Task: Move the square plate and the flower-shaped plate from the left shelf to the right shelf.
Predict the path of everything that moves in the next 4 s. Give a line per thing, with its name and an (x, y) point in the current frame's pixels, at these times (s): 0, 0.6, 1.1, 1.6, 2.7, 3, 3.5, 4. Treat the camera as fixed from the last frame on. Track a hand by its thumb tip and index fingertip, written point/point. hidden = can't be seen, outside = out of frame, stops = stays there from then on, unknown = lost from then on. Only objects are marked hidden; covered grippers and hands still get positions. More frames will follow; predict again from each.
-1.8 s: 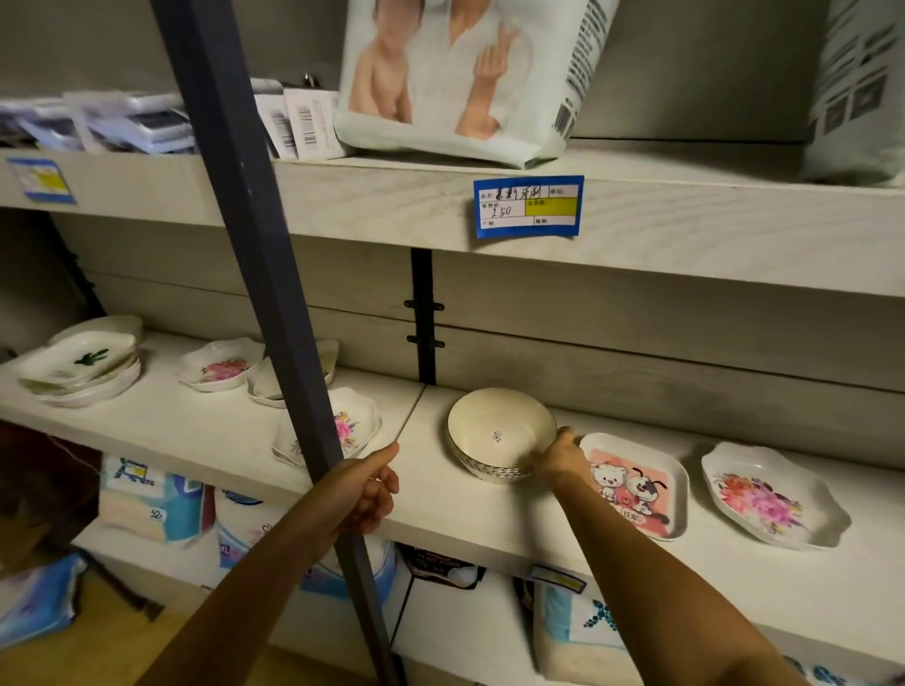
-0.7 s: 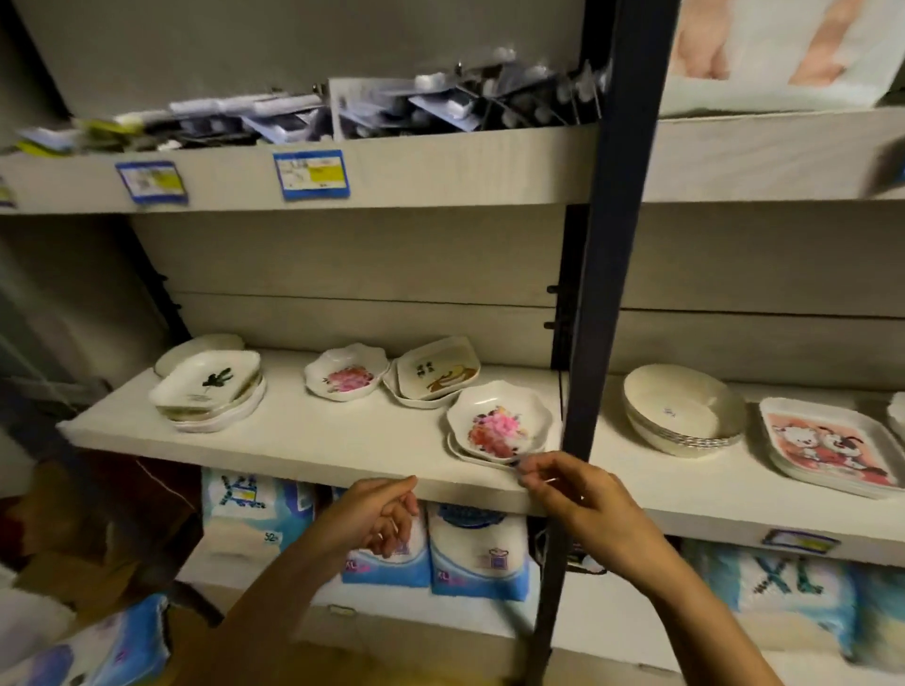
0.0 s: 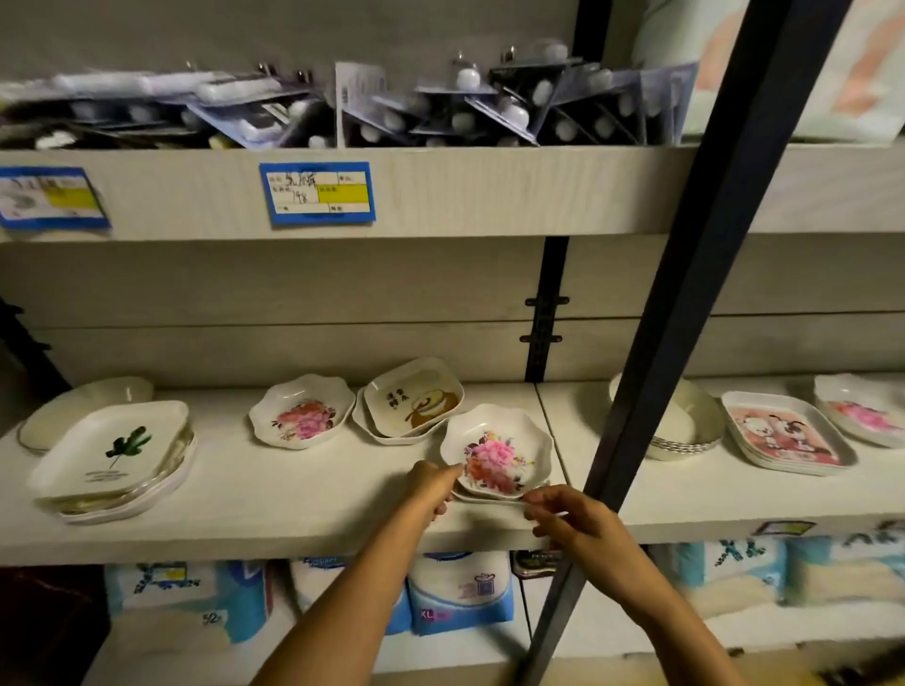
flower-shaped plate with pink roses: (496, 451) (477, 459) (508, 545) (548, 563) (637, 572) (742, 572) (866, 516) (865, 413)
square Happy Easter plate: (478, 496) (478, 496) (478, 496) (492, 456) (489, 606) (621, 618) (789, 547) (868, 466)
left hand: (463, 464)/(457, 485) (411, 474)/(411, 493) (417, 484)/(410, 528) (453, 471)/(444, 467) (412, 647)/(420, 649) (548, 662)/(559, 663) (742, 593)/(746, 593) (838, 500)/(847, 504)
right hand: (534, 510)/(523, 503) (556, 494)/(547, 518) (570, 568)/(548, 555) (607, 598)/(591, 592) (770, 610)/(747, 610) outside outside outside

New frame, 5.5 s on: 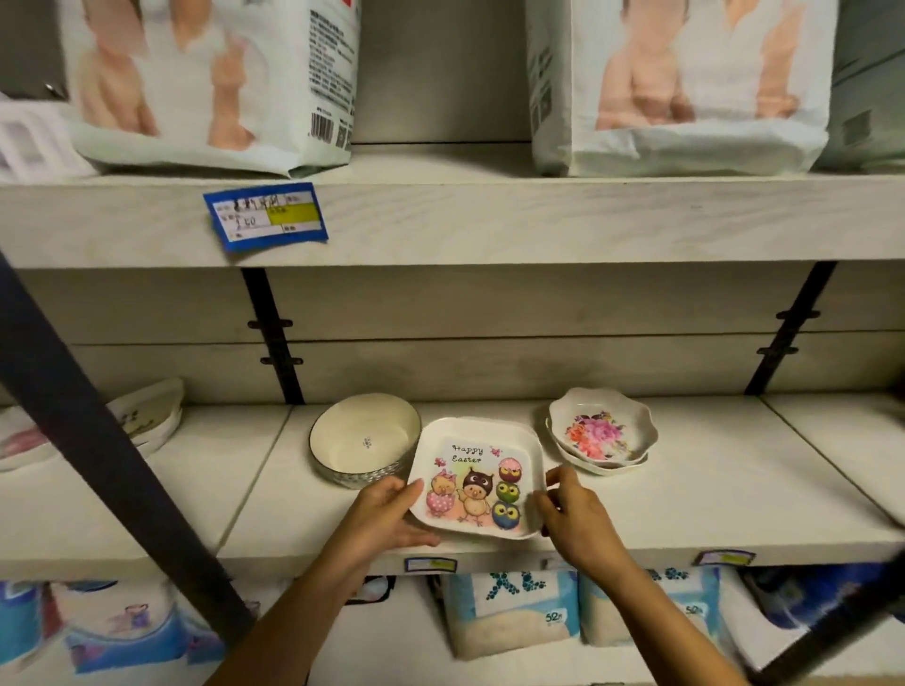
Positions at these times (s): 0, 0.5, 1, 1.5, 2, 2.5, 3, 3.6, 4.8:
square Happy Easter plate: (477, 477) (488, 457) (489, 455) (498, 449) stops
flower-shaped plate with pink roses: (20, 438) (20, 438) (20, 438) (20, 438) (20, 438) (20, 438) (20, 438) outside outside
left hand: (423, 483)/(425, 493) (382, 486)/(386, 491) (369, 491)/(376, 499) (281, 492)/(303, 506) outside outside outside outside outside
right hand: (535, 491)/(542, 489) (528, 469)/(543, 461) (529, 457)/(549, 451) (396, 471)/(392, 477) outside outside outside outside outside

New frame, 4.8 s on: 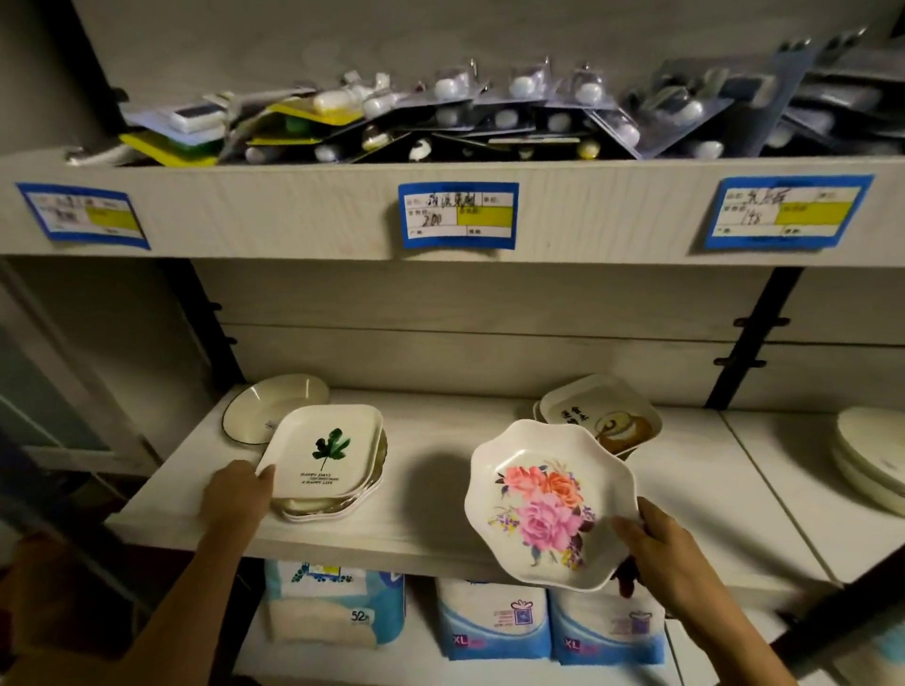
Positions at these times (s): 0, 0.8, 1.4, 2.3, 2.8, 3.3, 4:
flower-shaped plate with pink roses: (552, 505) (550, 488) (727, 546) outside outside outside outside
square plate with green leaf: (321, 451) (299, 457) (497, 474) outside outside outside outside
left hand: (267, 466)/(249, 486) (236, 468)/(226, 486) (441, 520)/(458, 542) outside outside outside outside
right hand: (618, 518)/(605, 528) (618, 506)/(603, 508) (841, 583)/(822, 589) outside outside outside outside

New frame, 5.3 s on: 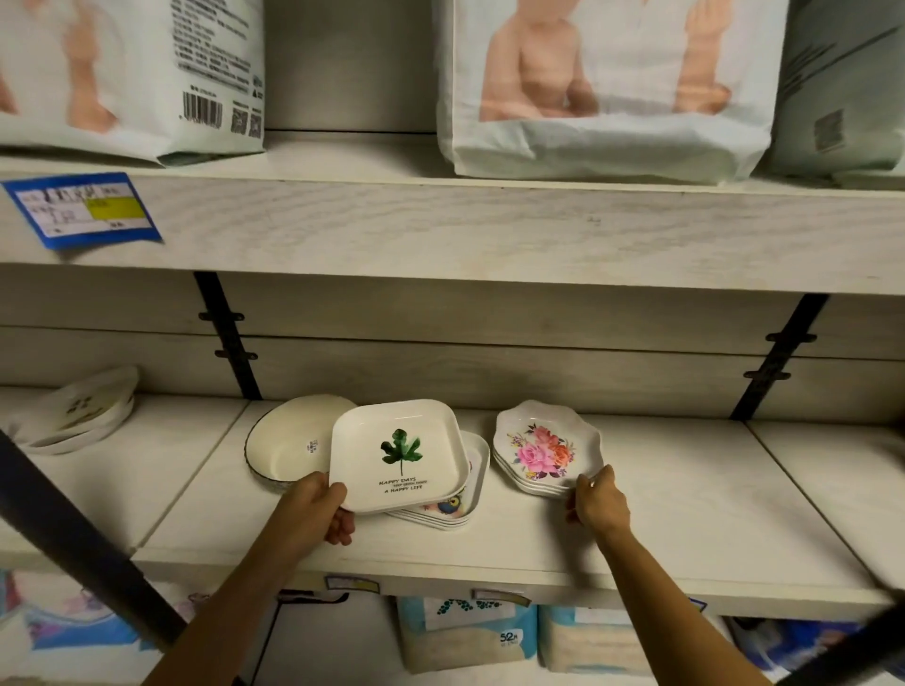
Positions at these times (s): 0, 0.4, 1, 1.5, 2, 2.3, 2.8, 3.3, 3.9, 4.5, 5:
square plate with green leaf: (397, 454) (434, 473) (444, 465) (430, 465) stops
square plate with rice bowl picture: (76, 405) (76, 405) (76, 405) (76, 405) (76, 405) (76, 405) (76, 405) (78, 406) (102, 408) outside (32, 513)
flower-shaped plate with pink roses: (82, 437) (82, 437) (82, 437) (82, 437) (82, 437) (82, 437) (82, 437) (82, 437) (82, 437) (82, 437) (93, 417)
left hand: (340, 488)/(349, 504) (369, 493)/(380, 508) (289, 461)/(293, 480) (229, 472)/(239, 486) (15, 530)/(26, 549) outside outside outside/(4, 420) (15, 406)/(25, 413) outside (27, 427)/(47, 443)
right hand: (583, 478)/(592, 481) (489, 469)/(491, 462) (474, 486)/(487, 482) (437, 468)/(468, 451) (112, 524)/(99, 517) outside outside outside outside outside outside/(2, 501)

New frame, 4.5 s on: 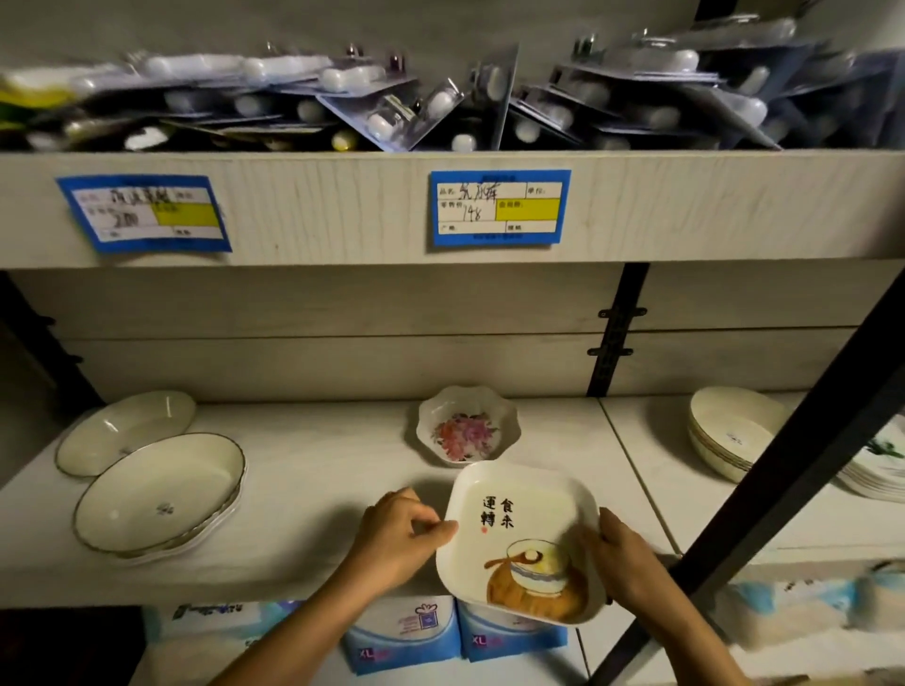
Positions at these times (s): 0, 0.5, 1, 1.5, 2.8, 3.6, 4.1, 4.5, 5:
square plate with rice bowl picture: (522, 542) (560, 529) (545, 524) (637, 618) outside (849, 438) (853, 447) (849, 444) (843, 440)
flower-shaped plate with pink roses: (468, 426) (467, 426) (421, 453) (429, 543) (833, 646) (877, 446) (886, 438) outside outside
left hand: (458, 521)/(444, 550) (455, 441)/(455, 457) (379, 485)/(394, 476) (372, 584)/(386, 567) outside outside outside outside outside
right hand: (578, 525)/(576, 536) (624, 520)/(621, 517) (614, 510)/(611, 510) (728, 581)/(725, 619) outside outside outside outside outside

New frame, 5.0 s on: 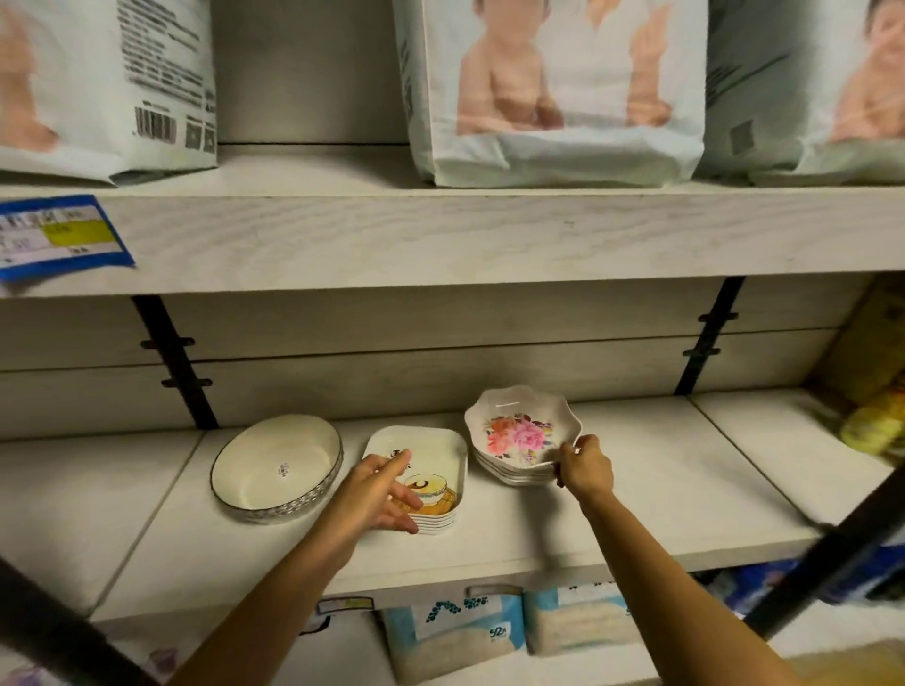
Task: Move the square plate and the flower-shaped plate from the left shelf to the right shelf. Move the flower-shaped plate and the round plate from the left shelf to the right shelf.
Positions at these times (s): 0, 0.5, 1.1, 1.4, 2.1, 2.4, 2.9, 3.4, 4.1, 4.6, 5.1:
left hand: (412, 451)/(410, 469) (372, 474)/(372, 485) (180, 576)/(200, 590) outside outside outside outside outside outside outside outside
right hand: (569, 448)/(572, 452) (551, 443)/(575, 440) (323, 593)/(314, 567) (74, 665)/(61, 640) outside outside outside outside outside outside outside

